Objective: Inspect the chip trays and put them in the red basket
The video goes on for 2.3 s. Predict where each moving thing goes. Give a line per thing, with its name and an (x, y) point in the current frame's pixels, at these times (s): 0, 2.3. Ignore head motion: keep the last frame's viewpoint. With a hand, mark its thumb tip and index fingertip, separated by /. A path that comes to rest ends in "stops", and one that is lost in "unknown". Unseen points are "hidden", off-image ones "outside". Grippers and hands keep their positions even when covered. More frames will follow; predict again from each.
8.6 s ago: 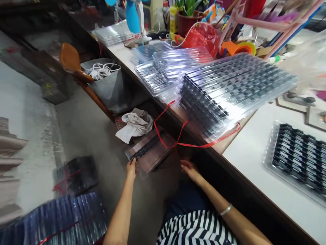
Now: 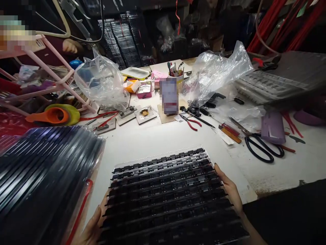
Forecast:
clear plastic tray filled with black chips: (166, 201) (162, 191)
left hand: (67, 205)/(76, 187) (65, 211)/(69, 193)
right hand: (178, 169)/(179, 164) (176, 165)/(172, 163)

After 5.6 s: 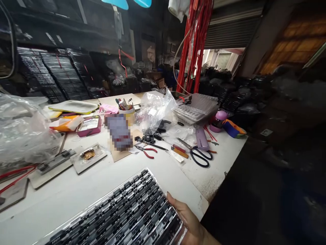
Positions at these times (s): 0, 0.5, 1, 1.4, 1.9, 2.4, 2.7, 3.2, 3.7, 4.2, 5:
clear plastic tray filled with black chips: (120, 221) (131, 213) (122, 228) (121, 211) (116, 208) (114, 203) (116, 201) (118, 201) (121, 209) (116, 197) (108, 202)
right hand: (132, 189)/(116, 205) (135, 189)/(120, 196) (131, 198)/(124, 196) (135, 199)/(131, 194) (146, 195)/(138, 192) (142, 192)/(135, 190) (141, 194)/(133, 188) (136, 194)/(130, 187) (136, 194)/(127, 190) (139, 193)/(132, 187) (141, 194)/(134, 188)

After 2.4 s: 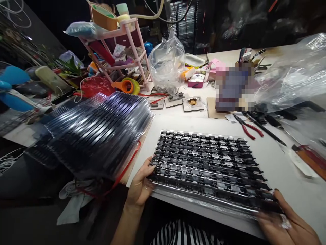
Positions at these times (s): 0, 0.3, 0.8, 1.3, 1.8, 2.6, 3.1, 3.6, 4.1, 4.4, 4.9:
clear plastic tray filled with black chips: (206, 167) (206, 166) (206, 167) (206, 175) (208, 164) (202, 160) (208, 164) (213, 173) (211, 176) (213, 176) (212, 174)
left hand: (119, 165)/(122, 152) (118, 171)/(119, 151) (114, 168)/(113, 151) (116, 164)/(116, 151) (120, 167)/(121, 151) (120, 168)/(122, 155) (119, 167)/(121, 155) (118, 165)/(117, 151) (117, 164)/(117, 151) (117, 164)/(116, 150) (112, 162)/(113, 148)
right hand: (238, 188)/(226, 177) (234, 188)/(225, 174) (231, 182)/(226, 170) (237, 183)/(223, 169) (236, 185)/(225, 172) (241, 189)/(227, 175) (240, 190)/(228, 174) (243, 192)/(230, 180) (249, 193)/(235, 181) (255, 194)/(238, 181) (254, 198)/(240, 184)

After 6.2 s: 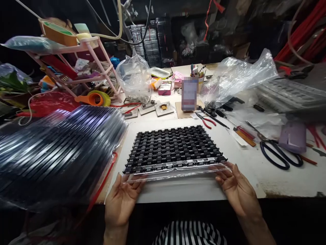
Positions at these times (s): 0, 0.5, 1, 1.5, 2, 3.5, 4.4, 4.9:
clear plastic tray filled with black chips: (172, 148) (174, 153) (176, 148) (168, 143) (170, 144) (161, 180) (176, 164) (177, 163)
left hand: (90, 174)/(96, 169) (87, 174)/(94, 162) (86, 172)/(96, 167) (85, 171)/(94, 169) (86, 175)/(92, 172) unknown
right hand: (198, 161)/(190, 157) (199, 163)/(192, 159) (199, 163)/(192, 159) (198, 162)/(193, 161) (195, 162)/(191, 159) (152, 210)/(139, 192) (192, 177)/(187, 166) (185, 148)/(180, 143)

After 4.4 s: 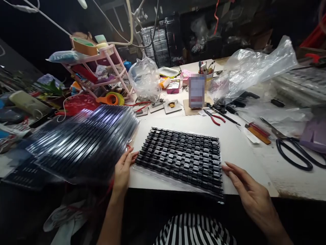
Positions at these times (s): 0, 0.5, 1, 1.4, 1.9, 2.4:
clear plastic tray filled with black chips: (181, 158) (181, 158) (180, 161) (180, 151) stops
left hand: (96, 152)/(98, 148) (106, 149)/(107, 143) (109, 141)/(110, 138) (99, 141)/(105, 134) stops
right hand: (197, 172)/(192, 161) (191, 144)/(187, 139) (185, 139)/(182, 131) (198, 134)/(190, 127) (204, 134)/(193, 126) (207, 134)/(195, 126)

